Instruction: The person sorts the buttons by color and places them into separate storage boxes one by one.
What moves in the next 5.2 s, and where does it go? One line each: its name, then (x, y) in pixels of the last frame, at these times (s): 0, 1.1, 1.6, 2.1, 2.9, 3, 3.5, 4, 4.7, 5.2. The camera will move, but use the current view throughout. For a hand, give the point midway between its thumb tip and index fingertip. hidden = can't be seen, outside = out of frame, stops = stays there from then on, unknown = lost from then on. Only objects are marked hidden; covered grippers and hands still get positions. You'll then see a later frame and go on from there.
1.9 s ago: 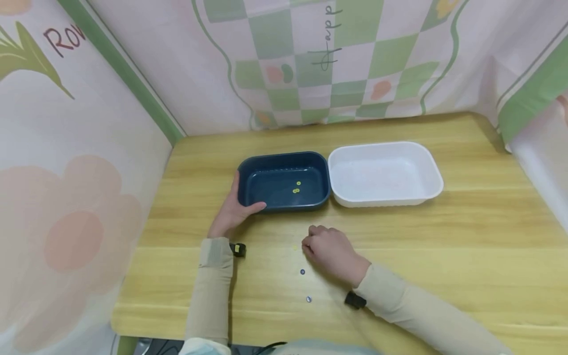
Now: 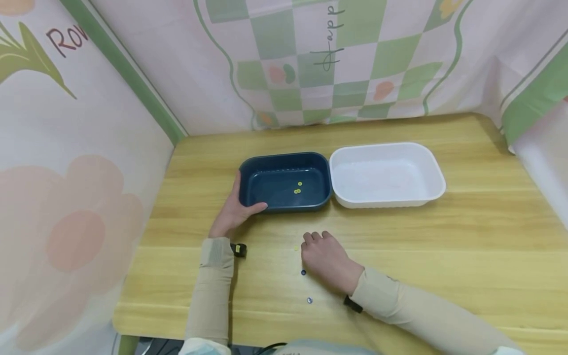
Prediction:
yellow button: hidden (303, 218) (313, 177) (316, 163) (316, 160) (317, 160) (317, 187) stops
yellow button: (296, 249) (296, 249) (296, 249) (296, 249) (296, 249) (296, 249) (296, 249) hidden hidden (304, 187)
right hand: (324, 250) (317, 219) (325, 180) (328, 167) (328, 164) (327, 163) (325, 165) (312, 248) (311, 247) (316, 192)

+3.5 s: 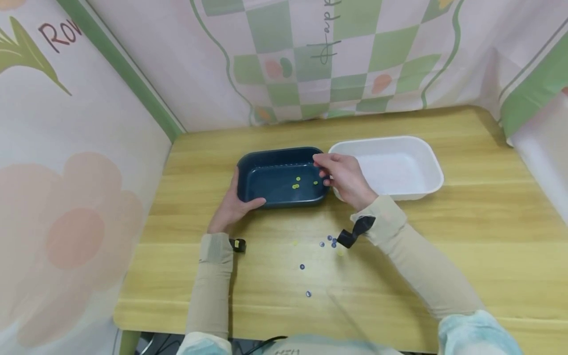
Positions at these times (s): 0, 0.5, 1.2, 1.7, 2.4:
yellow button: (295, 244) hidden hidden (301, 182) (309, 157)
right hand: (323, 160) (311, 243) (309, 242) (314, 187) (321, 158)

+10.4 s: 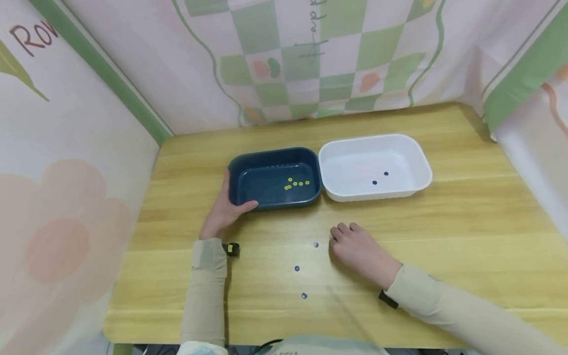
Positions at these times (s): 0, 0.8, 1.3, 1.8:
dark blue button: (333, 226) (338, 191) (385, 154) (376, 176)
right hand: (350, 244) (350, 198) (395, 157) unknown

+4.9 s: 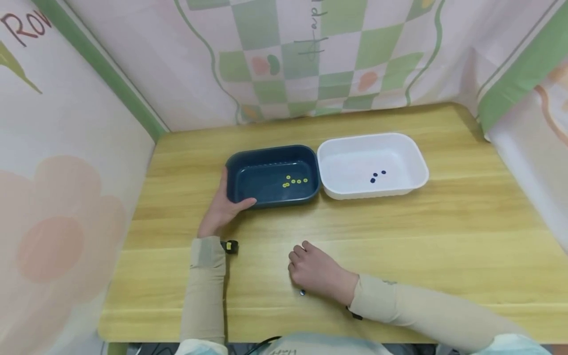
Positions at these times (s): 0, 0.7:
right hand: (311, 265) (314, 239)

